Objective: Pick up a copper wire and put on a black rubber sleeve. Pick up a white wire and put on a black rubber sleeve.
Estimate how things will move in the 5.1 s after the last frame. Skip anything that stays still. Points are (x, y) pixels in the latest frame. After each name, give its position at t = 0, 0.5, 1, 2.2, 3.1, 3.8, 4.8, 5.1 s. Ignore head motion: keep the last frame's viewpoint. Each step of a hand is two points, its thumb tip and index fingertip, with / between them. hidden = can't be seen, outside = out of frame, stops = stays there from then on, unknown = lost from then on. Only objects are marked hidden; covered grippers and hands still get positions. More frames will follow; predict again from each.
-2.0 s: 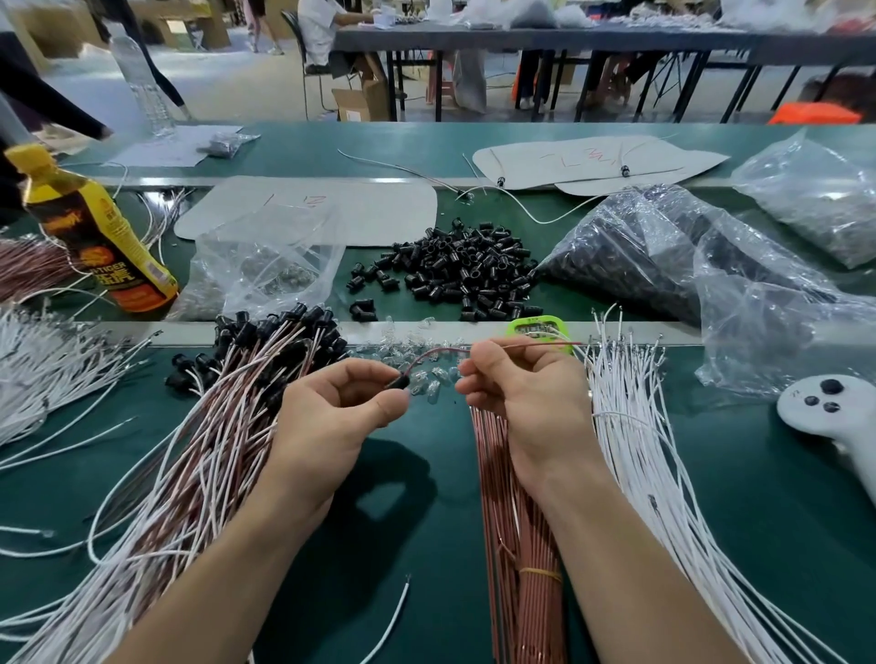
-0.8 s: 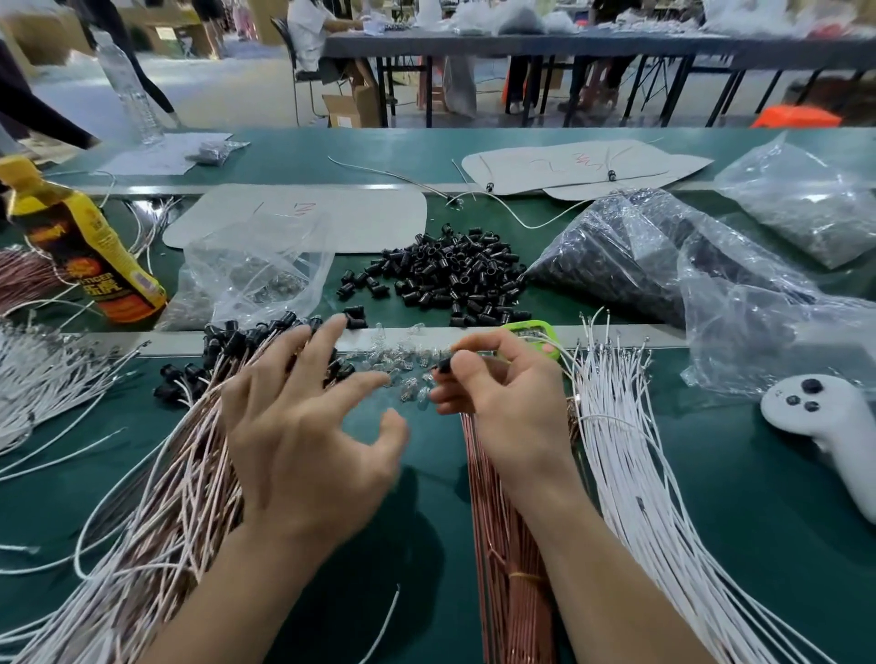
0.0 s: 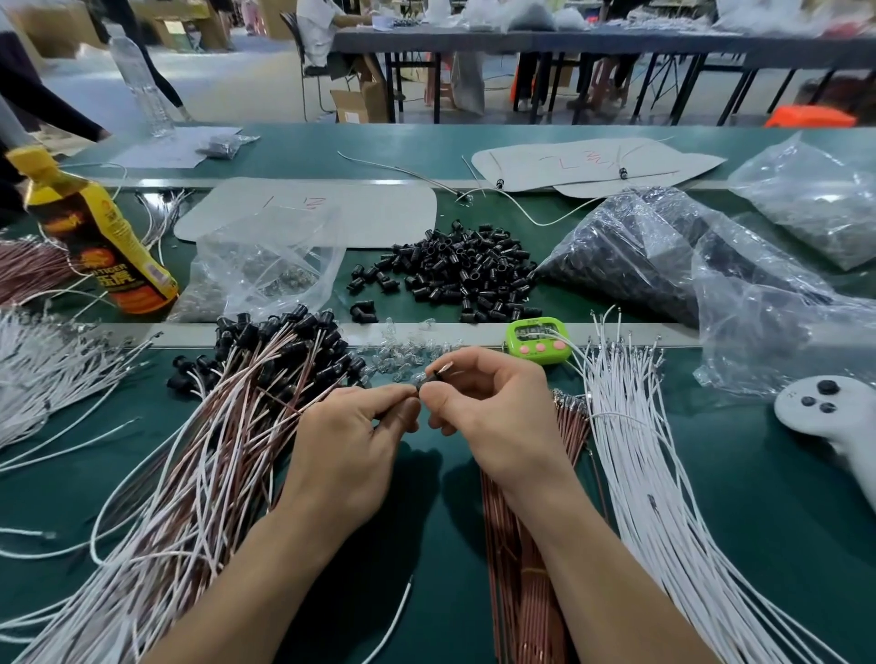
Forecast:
black rubber sleeve: (433, 378) (431, 385) (420, 394) hidden hidden hidden hidden hidden
copper-colored wire: (415, 393) (412, 394) (393, 423) hidden hidden hidden hidden hidden
white wire: hidden hidden hidden hidden (485, 354) (432, 394) (396, 362) (400, 361)
left hand: (414, 401)/(423, 394) (417, 397)/(417, 369) (438, 412)/(442, 376) (434, 410)/(437, 410) (414, 392)/(427, 392) (417, 408)/(427, 400) (389, 373)/(393, 365) (393, 372)/(397, 365)
right hand: (420, 391)/(424, 380) (419, 396)/(423, 378) (432, 384)/(425, 386) (619, 470)/(643, 480) (508, 329)/(502, 317) (447, 377)/(448, 363) (379, 443)/(398, 454) (377, 462)/(389, 476)

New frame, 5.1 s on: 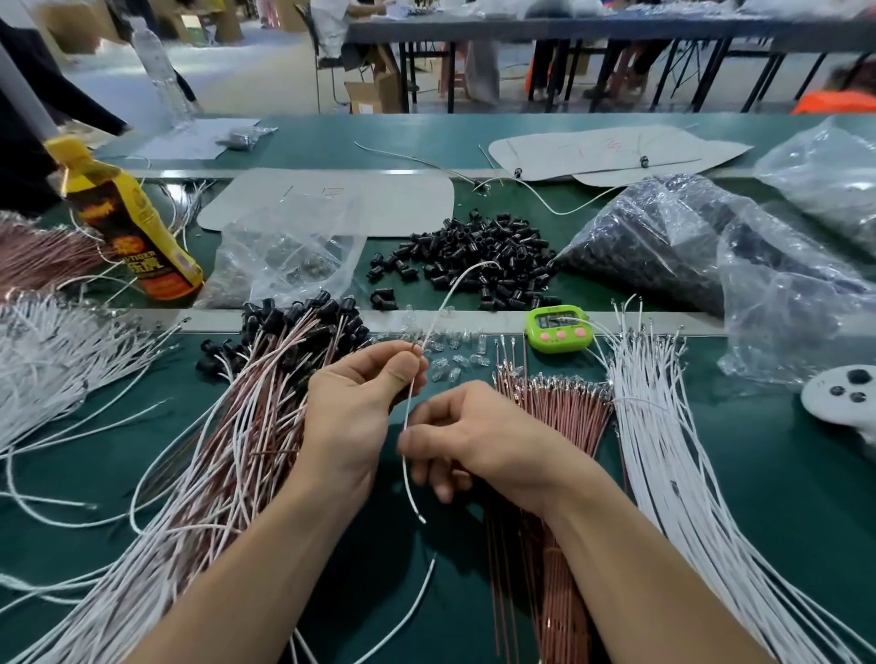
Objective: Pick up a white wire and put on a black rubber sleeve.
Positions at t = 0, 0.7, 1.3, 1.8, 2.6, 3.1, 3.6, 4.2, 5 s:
black rubber sleeve: hidden hidden (433, 390) (422, 397) (432, 392) (410, 365) (348, 339) (398, 353) (443, 387)
copper-colored wire: hidden hidden hidden hidden hidden hidden (395, 449) (408, 482) (424, 489)
white wire: (423, 345) (530, 300) (533, 310) (527, 310) (509, 332) (453, 292) (449, 389) (528, 422) (590, 443)
left hand: (415, 356)/(420, 349) (418, 368)/(427, 357) (447, 418)/(447, 369) (421, 420)/(444, 376) (436, 412)/(442, 367) (418, 389)/(412, 349) (361, 348)/(346, 324) (409, 373)/(402, 337) (448, 412)/(450, 374)
right hand: (399, 443)/(412, 456) (491, 326)/(479, 340) (480, 342)/(473, 357) (469, 351)/(462, 371) (445, 379)/(441, 388) (407, 408)/(420, 398) (523, 403)/(523, 416) (405, 402)/(406, 317) (449, 351)/(432, 341)

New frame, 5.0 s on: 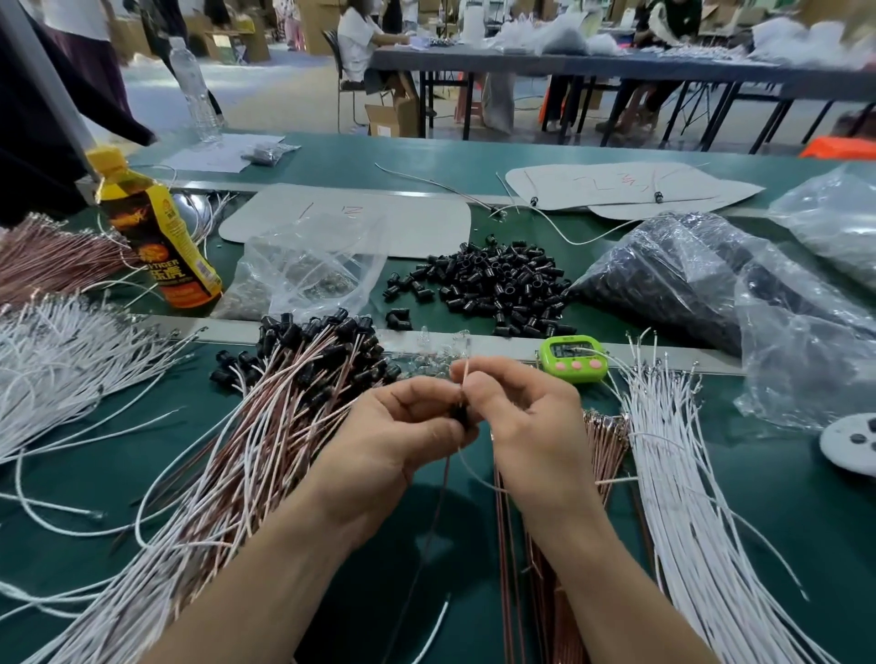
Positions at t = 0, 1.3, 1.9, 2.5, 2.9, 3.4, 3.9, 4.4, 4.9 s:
black rubber sleeve: (460, 413) (429, 397) (439, 395) (432, 403) (430, 410) (431, 417) (411, 422) (409, 420) (433, 454)
copper-colored wire: (437, 518) (451, 515) (459, 513) (442, 518) (432, 524) (430, 531) (418, 530) (413, 527) (413, 547)
white wire: (609, 481) (618, 516) (619, 514) (620, 513) (616, 513) (618, 514) (537, 499) (539, 501) (567, 543)
small clear plastic insert: hidden hidden hidden hidden hidden hidden hidden (451, 355) (470, 391)
left hand: (463, 439)/(468, 401) (409, 373)/(414, 375) (431, 388)/(429, 365) (426, 385)/(426, 369) (435, 390)/(431, 375) (434, 396)/(435, 385) (416, 386)/(419, 375) (416, 385)/(417, 374) (452, 423)/(457, 423)
right hand: (467, 376)/(451, 366) (438, 419)/(431, 413) (436, 405)/(434, 396) (429, 413)/(424, 407) (431, 421)/(418, 417) (436, 424)/(419, 428) (454, 379)/(440, 376) (452, 341)/(450, 353) (484, 390)/(473, 388)

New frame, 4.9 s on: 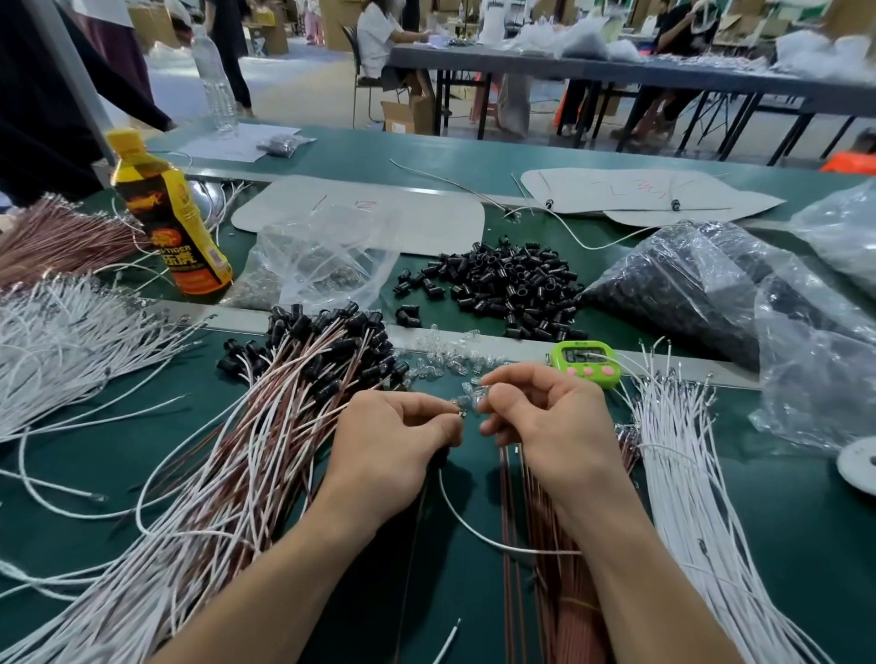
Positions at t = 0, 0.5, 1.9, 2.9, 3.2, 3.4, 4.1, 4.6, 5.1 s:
black rubber sleeve: (438, 453) (440, 459) hidden (430, 464) (430, 460) (430, 462) (427, 469) (421, 445) (428, 433)
copper-colored wire: (413, 548) (413, 552) (399, 556) (396, 556) (396, 552) (396, 551) (394, 559) (405, 544) (407, 544)
white wire: (572, 552) (588, 565) (592, 587) (589, 590) (591, 587) (588, 587) (582, 587) (555, 564) (610, 562)
small clear plastic insert: (479, 392) (474, 412) (469, 425) (470, 423) (470, 418) (469, 416) (465, 417) (444, 403) (452, 391)
left hand: (459, 423)/(465, 423) (464, 427)/(474, 413) (465, 434)/(478, 422) (460, 432)/(474, 426) (456, 426)/(474, 424) (458, 426)/(480, 424) (460, 425)/(473, 429) (448, 401)/(453, 403) (448, 389)/(455, 379)
right hand: (493, 391)/(482, 388) (487, 408)/(474, 404) (477, 423)/(471, 428) (471, 412)/(470, 412) (471, 410)/(471, 410) (471, 412)/(470, 411) (462, 409)/(465, 406) (430, 428)/(441, 436) (433, 409)/(445, 405)

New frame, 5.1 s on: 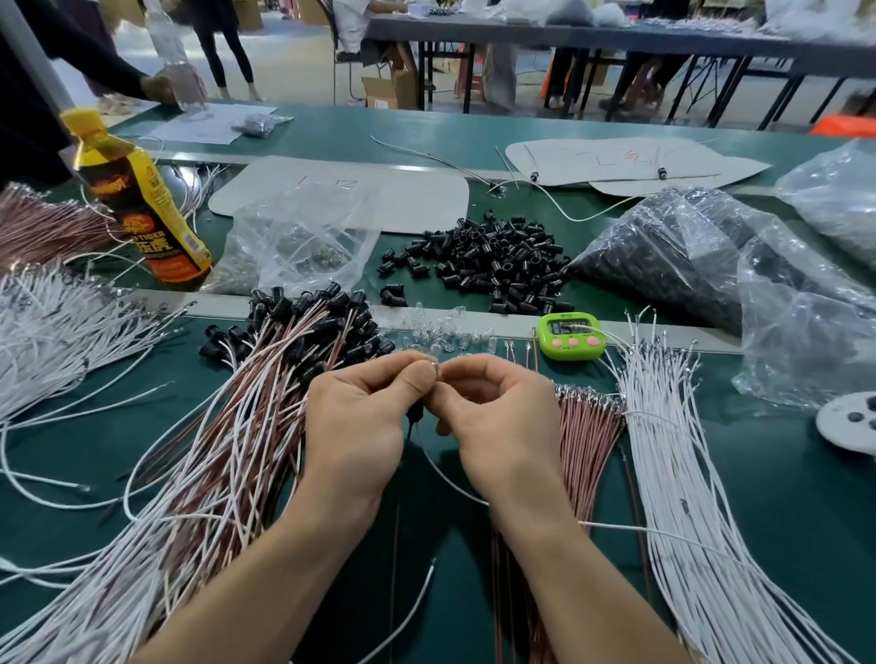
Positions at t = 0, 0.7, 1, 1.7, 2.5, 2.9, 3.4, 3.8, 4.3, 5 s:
black rubber sleeve: (415, 409) (420, 414) (431, 432) (434, 452) (432, 460) (421, 465) (423, 473) (444, 432) (463, 405) (463, 396)
copper-colored wire: (397, 518) (411, 514) (413, 521) (414, 531) (425, 537) (407, 540) (406, 547) (413, 533) (393, 531) (377, 530)
white wire: (595, 524) (606, 522) (548, 525) (572, 551) (566, 568) (572, 551) (581, 558) (589, 556) (581, 559) (564, 540)
small clear plastic insert: (437, 367) (431, 365) (444, 376) (449, 388) (441, 390) (447, 393) (460, 404) (481, 385) (476, 393) (477, 385)
left hand: (433, 365)/(439, 354) (430, 365)/(431, 353) (439, 380)/(447, 367) (450, 394)/(455, 385) (449, 391)/(457, 398) (441, 403)/(456, 402) (459, 413)/(458, 432) (477, 471)/(482, 422) (467, 431)/(472, 421) (456, 412)/(449, 397)
right hand: (419, 385)/(431, 381) (425, 379)/(424, 383) (437, 393)/(434, 397) (439, 416)/(439, 419) (422, 429)/(430, 429) (440, 406)/(440, 361) (448, 415)/(446, 409) (475, 391)/(476, 383) (473, 396)/(472, 391) (469, 394)/(467, 376)

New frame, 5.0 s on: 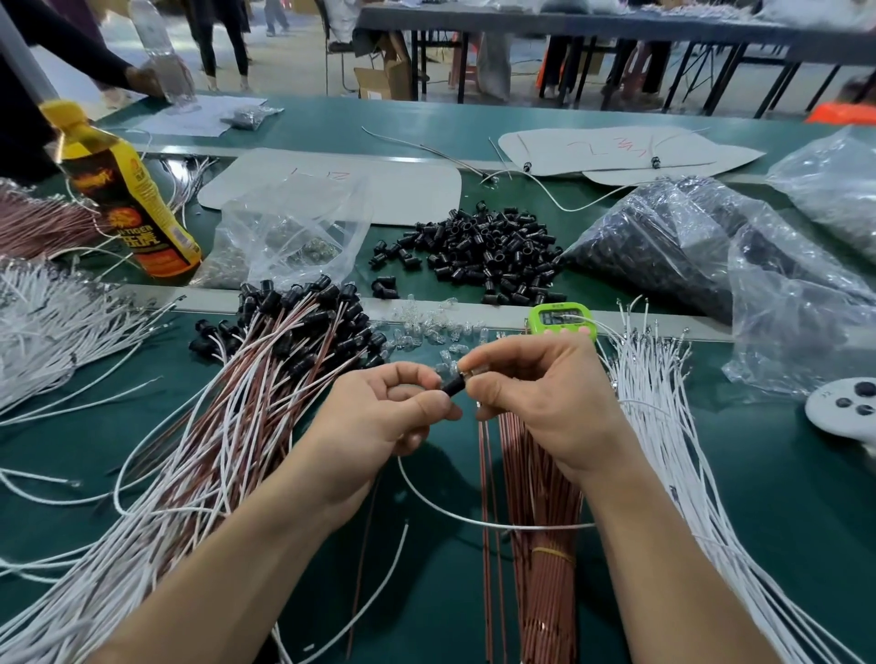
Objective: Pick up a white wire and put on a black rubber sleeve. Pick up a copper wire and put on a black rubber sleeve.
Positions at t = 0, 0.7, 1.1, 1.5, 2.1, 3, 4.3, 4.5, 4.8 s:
black rubber sleeve: (453, 386) (448, 383) (448, 391) (439, 369) (453, 382) (450, 388) (191, 202) (150, 163) (278, 279)
copper-colored wire: (368, 520) (360, 515) (371, 514) (367, 511) (351, 515) (334, 526) (313, 372) (222, 377) (229, 433)
white wire: (554, 527) (540, 516) (549, 535) (538, 534) (536, 532) (521, 541) (408, 517) (289, 499) (241, 461)
small clear plastic insert: (467, 375) (468, 379) (463, 387) (454, 361) (464, 374) (457, 381) hidden hidden hidden
left hand: (447, 403)/(440, 388) (447, 402)/(455, 370) (446, 406)/(459, 377) (424, 376)/(430, 364) (445, 387)/(445, 414) (442, 390)/(458, 408) (212, 208)/(228, 223) (170, 171)/(191, 195) (286, 316)/(287, 297)
right hand: (460, 384)/(457, 366) (476, 364)/(453, 372) (470, 373)/(452, 381) (461, 346)/(430, 365) (470, 361)/(437, 376) (455, 377)/(442, 388) (291, 405)/(271, 455) (129, 416)/(146, 521) (224, 432)/(176, 471)

